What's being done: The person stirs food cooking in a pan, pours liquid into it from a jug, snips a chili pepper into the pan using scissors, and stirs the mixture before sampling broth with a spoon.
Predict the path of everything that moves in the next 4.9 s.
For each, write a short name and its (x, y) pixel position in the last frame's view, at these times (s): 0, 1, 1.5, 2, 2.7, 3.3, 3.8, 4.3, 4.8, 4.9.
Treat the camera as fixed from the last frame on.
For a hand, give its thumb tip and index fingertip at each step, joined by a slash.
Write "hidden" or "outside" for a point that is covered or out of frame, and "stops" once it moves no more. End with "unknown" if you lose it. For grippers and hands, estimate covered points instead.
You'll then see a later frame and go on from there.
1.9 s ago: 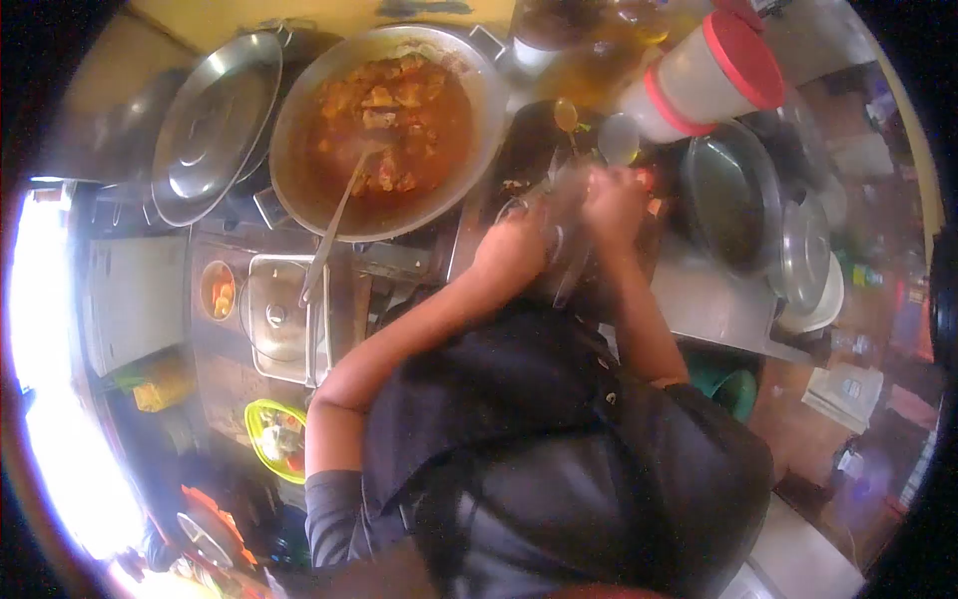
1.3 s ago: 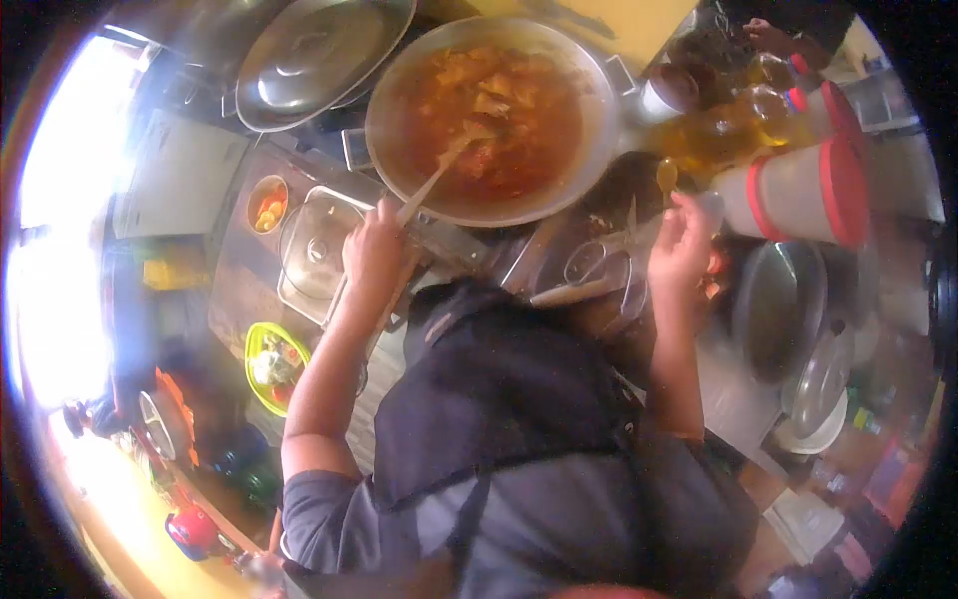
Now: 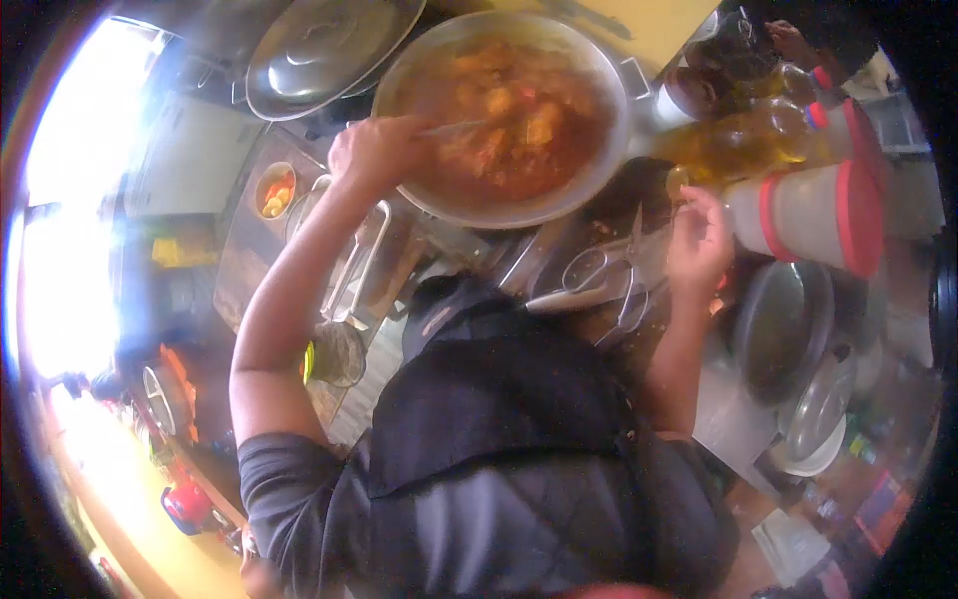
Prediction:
long slotted metal spatula: (445, 130) (453, 134) (435, 125) (397, 162) (412, 122) (408, 98) (453, 148) (415, 115) (370, 143) (394, 141)
small gold spoon: (678, 192) (680, 191) (677, 197) (676, 192) (699, 186) (709, 184) (690, 173) (693, 172) (699, 184) (699, 182)
left hand: (432, 144)/(426, 130) (448, 137)/(433, 131) (365, 150)/(381, 136) (373, 159)/(364, 156) (398, 133)/(389, 125) (382, 129)/(383, 113) (438, 164)/(435, 156) (369, 138)/(376, 130) (352, 161)/(348, 160) (379, 155)/(370, 159)
right hand: (684, 209)/(687, 189) (700, 225)/(700, 211) (688, 242)/(696, 241) (671, 211)/(681, 216) (701, 204)/(704, 204) (712, 207)/(719, 201) (691, 194)/(697, 189) (696, 195)/(700, 190) (701, 205)/(705, 201) (701, 206)/(705, 201)

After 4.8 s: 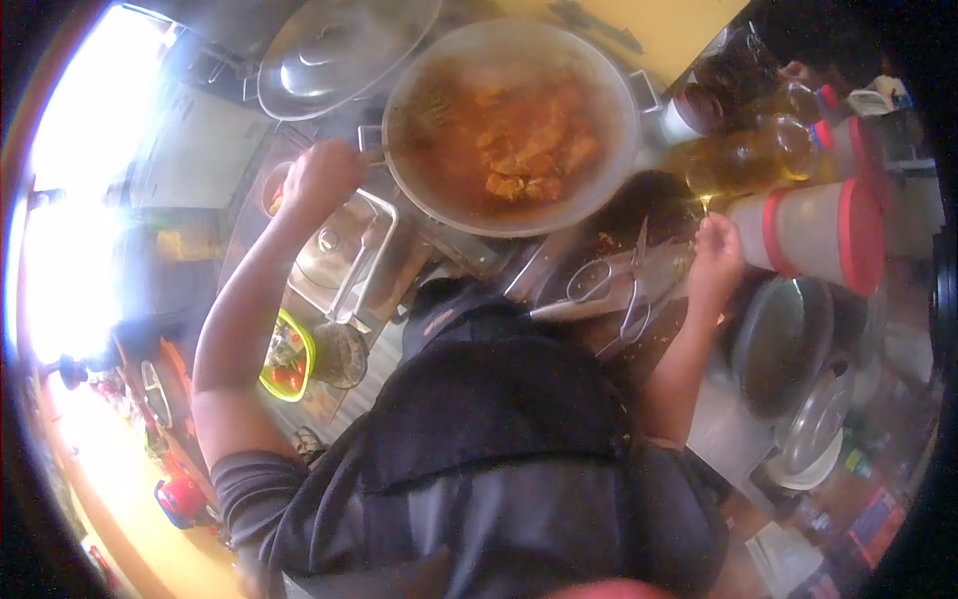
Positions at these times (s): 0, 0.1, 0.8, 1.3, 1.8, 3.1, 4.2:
long slotted metal spatula: (382, 148) (405, 147) (440, 149) (445, 179) (489, 134) (449, 122) (467, 154)
small gold spoon: (704, 199) (704, 198) (697, 190) (686, 180) (688, 185) (714, 201) (695, 196)
left hand: (363, 165)/(359, 163) (390, 160)/(381, 164) (418, 162)/(413, 152) (428, 209)/(431, 204) (482, 169)/(474, 156) (396, 132)/(420, 110) (465, 154)/(450, 147)
right hand: (705, 220)/(709, 216) (705, 221)/(709, 216) (702, 212)/(704, 206) (690, 205)/(694, 200) (691, 207)/(694, 203) (712, 228)/(718, 219) (700, 225)/(703, 224)

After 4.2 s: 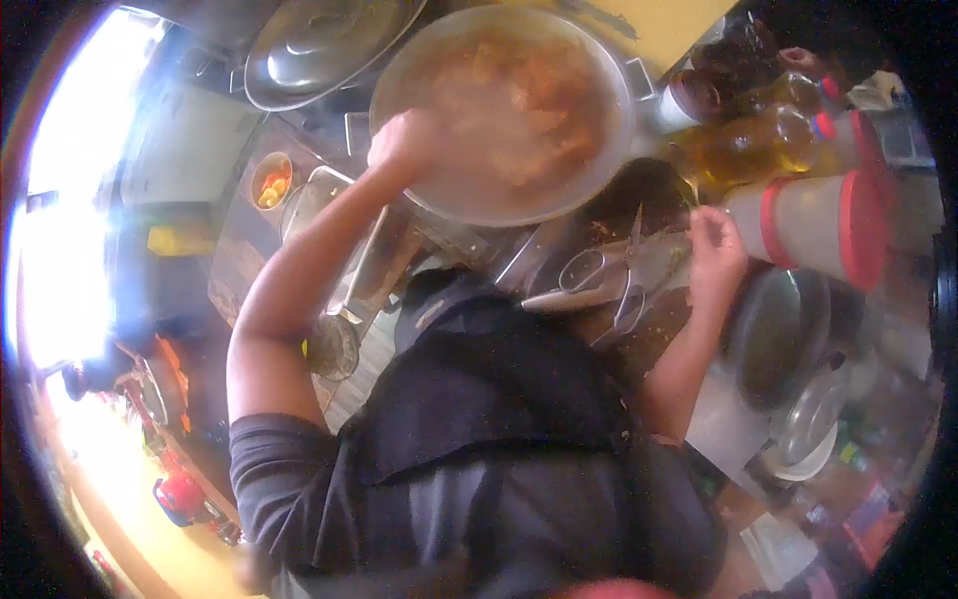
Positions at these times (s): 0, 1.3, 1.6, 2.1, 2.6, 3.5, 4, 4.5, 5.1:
long slotted metal spatula: (457, 141) (491, 145) (415, 90) (373, 150) (468, 166) (415, 109) (356, 102) (439, 108) (423, 139)
small gold spoon: (692, 184) (677, 176) (685, 186) (685, 180) (676, 179) (691, 180) (675, 167) (683, 170) (676, 165)
left hand: (454, 141)/(439, 134) (451, 158)/(463, 131) (362, 122)/(370, 107) (330, 173)/(334, 153) (448, 176)/(437, 171) (385, 138)/(388, 119) (327, 136)/(338, 121) (427, 124)/(425, 116) (365, 168)/(382, 149)

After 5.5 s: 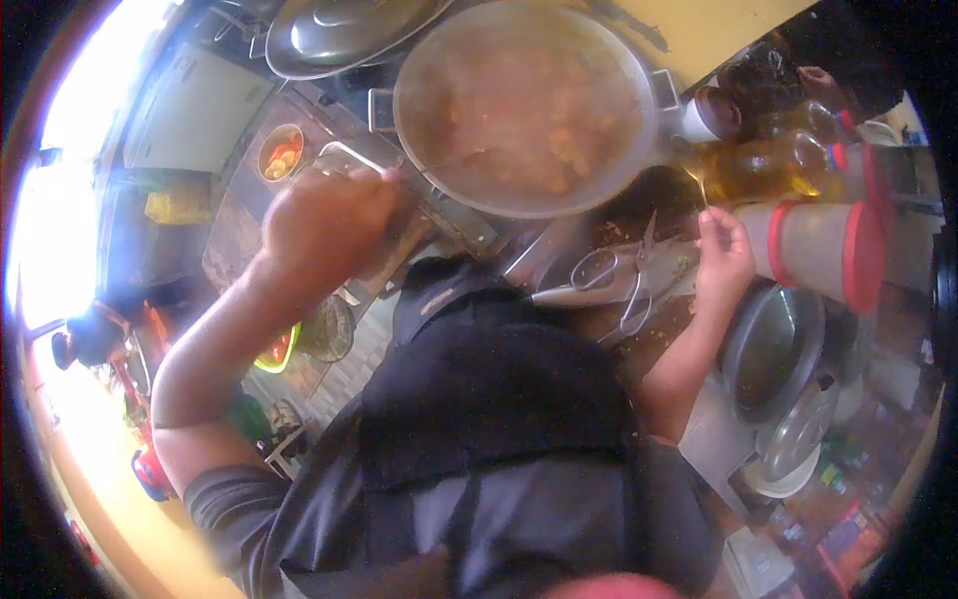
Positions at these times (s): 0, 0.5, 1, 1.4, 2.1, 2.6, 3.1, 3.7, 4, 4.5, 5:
long slotted metal spatula: (430, 171) (409, 129) (393, 97) (487, 124) (473, 108) (441, 148) (506, 164) (485, 135) (481, 117) (475, 116) (473, 118)
small gold spoon: (698, 177) (682, 176) (684, 173) (694, 182) (699, 188) (664, 162) (642, 152) (604, 136) (586, 104) (578, 98) (574, 96)
left hand: (368, 203)/(378, 186) (435, 149)/(440, 134) (354, 105)/(346, 105) (438, 159)/(433, 149) (432, 144)/(466, 122) (397, 183)/(401, 159) (465, 199)/(484, 174) (443, 181)/(443, 163) (435, 182)/(434, 159) (433, 189)/(430, 164) (429, 192)/(427, 167)
right hand: (706, 214)/(711, 211) (693, 217)/(698, 213) (699, 213)/(703, 207) (706, 221)/(710, 216) (708, 225)/(714, 220) (679, 198)/(685, 192) (667, 184)/(672, 180) (637, 152)/(642, 151) (626, 122)/(634, 123) (618, 113)/(627, 113) (617, 114)/(624, 114)

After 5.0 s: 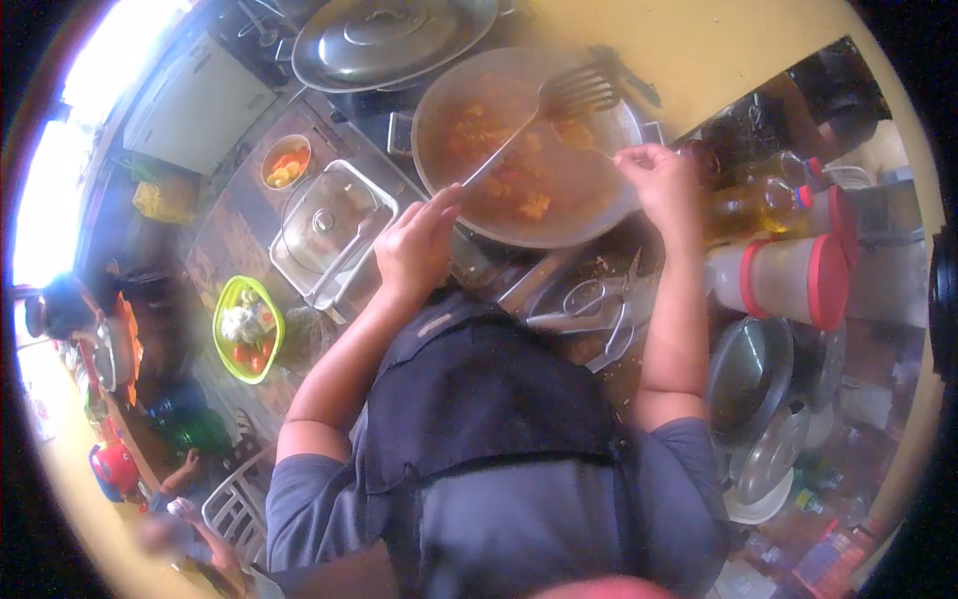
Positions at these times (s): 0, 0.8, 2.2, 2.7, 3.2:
long slotted metal spatula: (501, 150) (440, 208) (416, 168) (464, 150) (449, 140)
small gold spoon: (585, 141) (515, 269) (556, 101) (638, 189) (649, 183)
left hand: (454, 210)/(455, 187) (417, 252)/(413, 237) (396, 201)/(396, 182) (453, 168)/(442, 169) (419, 167)/(424, 155)
right hand: (621, 160)/(625, 160) (750, 41)/outside (727, 40)/(712, 25) (676, 216)/(677, 222) (681, 216)/(684, 222)

